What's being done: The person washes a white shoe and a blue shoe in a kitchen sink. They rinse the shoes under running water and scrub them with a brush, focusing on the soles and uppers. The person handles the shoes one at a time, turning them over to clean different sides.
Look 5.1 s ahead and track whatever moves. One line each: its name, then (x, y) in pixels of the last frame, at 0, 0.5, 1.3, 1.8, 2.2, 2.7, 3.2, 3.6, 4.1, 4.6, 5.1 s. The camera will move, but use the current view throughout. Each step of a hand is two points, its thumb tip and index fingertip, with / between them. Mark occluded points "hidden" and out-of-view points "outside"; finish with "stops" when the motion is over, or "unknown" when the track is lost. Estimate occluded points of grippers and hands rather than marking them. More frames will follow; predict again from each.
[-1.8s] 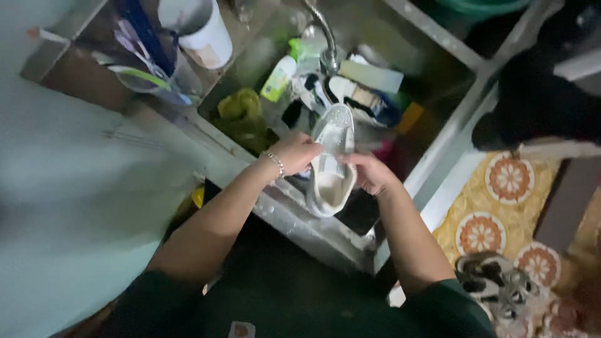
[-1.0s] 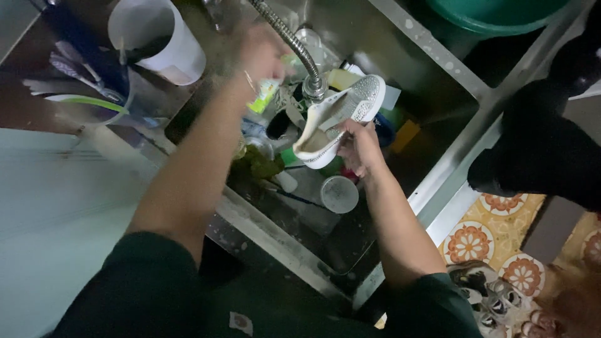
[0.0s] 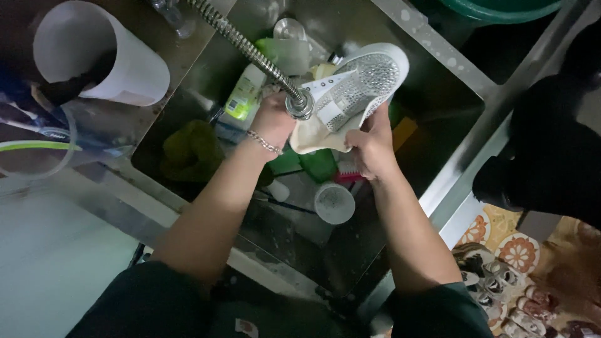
white rhinestone sneaker: (348, 98) (339, 106) (316, 132) (326, 115) (345, 101) (359, 94) (369, 97) (375, 94) (409, 98) (270, 78) (252, 55)
left hand: (309, 108)/(311, 107) (307, 118)/(307, 108) (307, 123)/(298, 123) (301, 126)/(304, 113) (301, 122)/(300, 129) (310, 124)/(308, 133) (311, 123)/(308, 124) (312, 125)/(310, 119) (300, 116)/(305, 82) (251, 94)/(243, 48) (242, 78)/(214, 28)
right hand: (350, 138)/(363, 84) (343, 136)/(347, 107) (309, 123)/(322, 118) (321, 117)/(336, 107) (338, 99)/(371, 85) (343, 92)/(378, 85) (351, 87)/(390, 78) (364, 84)/(397, 76) (390, 113)/(416, 99) (316, 89)/(299, 82) (272, 103)/(270, 97)

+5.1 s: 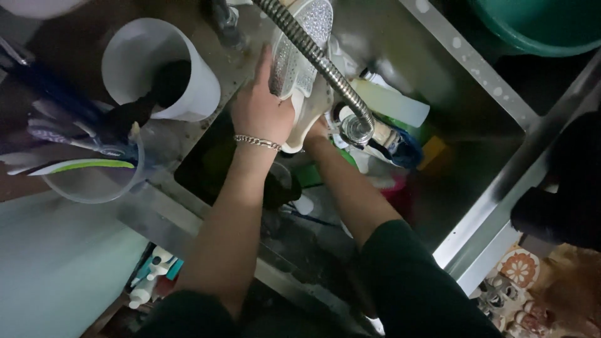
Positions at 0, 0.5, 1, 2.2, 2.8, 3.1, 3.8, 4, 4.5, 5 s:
white rhinestone sneaker: (300, 70) (298, 81) (280, 187) (337, 123) (339, 132) (354, 122) (394, 255) (388, 258) (298, 288) (287, 292)
bundle of white shoelaces: hidden (326, 141) (321, 135) (325, 142) (333, 146) hidden hidden hidden (340, 124) (345, 182)
left hand: (288, 93)/(266, 42) (286, 93)/(270, 48) (259, 199)/(249, 145) (319, 119)/(315, 102) (326, 135)/(318, 117) (316, 152)/(330, 122) (378, 221)/(390, 208) (351, 238)/(375, 254) (288, 309)/(273, 257) (279, 313)/(275, 294)
right hand: (297, 111)/(295, 106) (345, 125)/(330, 110) (329, 116)/(330, 115) (324, 134)/(344, 111) (326, 135)/(345, 126) (346, 134)/(360, 124) (374, 266)/(421, 251) (346, 282)/(411, 245) (353, 108)/(341, 105) (361, 152)/(350, 174)

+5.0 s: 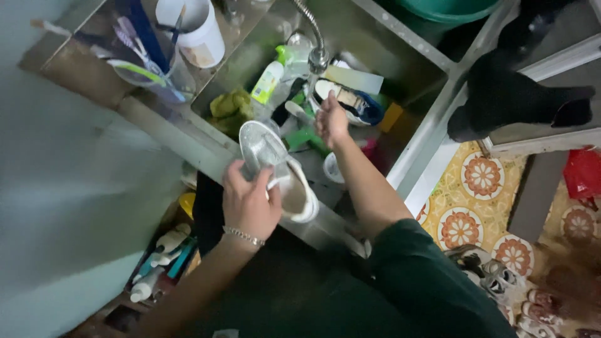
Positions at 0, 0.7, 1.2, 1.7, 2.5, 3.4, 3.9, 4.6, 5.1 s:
white rhinestone sneaker: (278, 171) (270, 184) (277, 176) (314, 201) (428, 218) hidden hidden hidden hidden
white rhinestone sneaker: hidden hidden hidden hidden hidden outside (331, 24) (339, 145) (329, 92)
bundle of white shoelaces: (322, 118) (271, 178) hidden hidden hidden hidden hidden hidden hidden
left hand: (273, 189)/(269, 172) (259, 153)/(251, 149) (279, 175)/(269, 173) (293, 196)/(310, 211) (335, 202)/(347, 196) outside (290, 34)/(306, 47) (320, 157)/(307, 144) (304, 98)/(303, 101)
right hand: (331, 91)/(325, 109) (276, 219)/(266, 186) (266, 216)/(266, 203) (358, 184)/(362, 166) (433, 232)/(431, 228) unknown

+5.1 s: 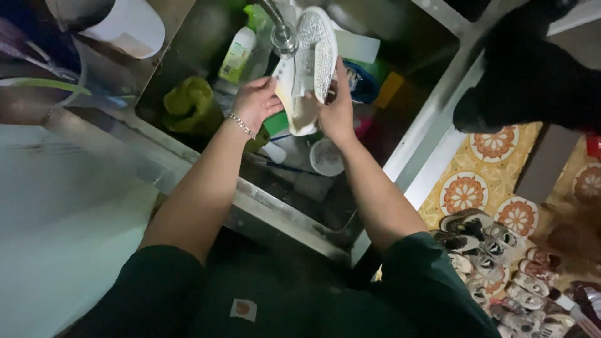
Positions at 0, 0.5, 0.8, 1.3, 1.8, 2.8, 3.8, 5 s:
white rhinestone sneaker: (308, 70) (318, 41) (286, 81) (230, 151) (224, 149) (251, 163) stops
white scrub brush with dark bristles: (285, 96) (285, 96) (285, 96) (285, 96) (280, 90) (284, 204) (304, 188) (278, 213)
left hand: (278, 80)/(280, 79) (289, 63)/(293, 57) (293, 97)/(289, 104) (248, 163)/(258, 183) (237, 164)/(255, 167) (281, 189)/(286, 180) (285, 198)/(288, 173) (285, 201)/(283, 178)
right hand: (307, 93)/(339, 59) (315, 67)/(352, 31) (300, 86)/(302, 56) (330, 128)/(334, 119) (294, 105)/(293, 88) (297, 205)/(301, 205) (307, 199)/(313, 200) (290, 211)/(294, 213)

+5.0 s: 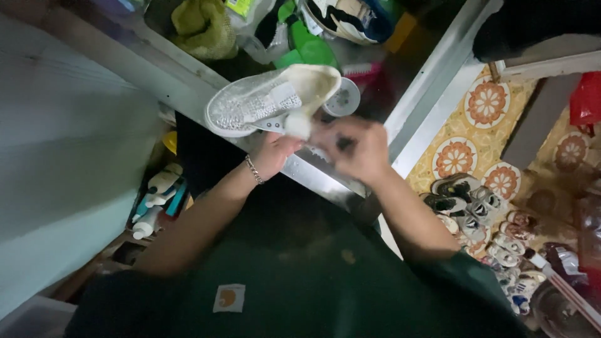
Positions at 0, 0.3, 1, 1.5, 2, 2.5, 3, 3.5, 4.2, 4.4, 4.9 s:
white rhinestone sneaker: (272, 100) (272, 99) (271, 102) (272, 102) (274, 104) (274, 102) (271, 104) (270, 105) (289, 70) (287, 48) (320, 18)
white scrub brush with dark bristles: (311, 132) (309, 135) (332, 107) (332, 106) (309, 130) (310, 134) (318, 132) (322, 126) (350, 48) (356, 29) (353, 82)
left hand: (304, 141)/(302, 117) (299, 143)/(299, 118) (303, 140)/(302, 114) (303, 136)/(301, 111) (297, 134)/(299, 118) (299, 140)/(300, 120) (303, 146)/(299, 118) (298, 138)/(298, 114) (301, 112)/(290, 135) (279, 68)/(257, 53) (310, 75)/(281, 4)
right hand: (321, 134)/(325, 135) (320, 136)/(324, 135) (331, 118)/(340, 119) (330, 123)/(335, 123) (322, 133)/(326, 133) (321, 134)/(325, 137) (326, 134)/(328, 134) (326, 131)/(328, 133) (318, 88)/(330, 80) (318, 75)/(331, 73) (352, 90)/(357, 81)

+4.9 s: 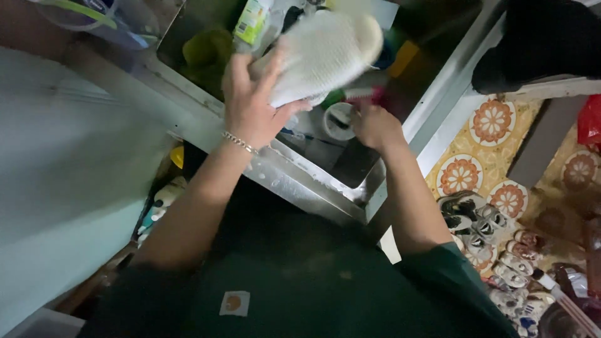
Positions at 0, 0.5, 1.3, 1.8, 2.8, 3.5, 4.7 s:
white rhinestone sneaker: (319, 56) (268, 65) (295, 81) (299, 81) (300, 79) (302, 70) (306, 80)
white scrub brush with dark bristles: (349, 120) (349, 120) (324, 110) (311, 124) (338, 94) (316, 129) (312, 137)
left hand: (310, 106)/(282, 46) (261, 82)/(264, 71) (288, 91)/(292, 93) (292, 92)/(297, 85) (292, 93)/(296, 88) (298, 91)/(294, 98) (306, 98)/(298, 111)
right hand: (352, 116)/(357, 107) (355, 126)/(352, 123) (328, 107)/(327, 109) (317, 118)/(313, 123) (342, 96)/(335, 103) (317, 126)/(321, 125) (310, 135)/(314, 129)

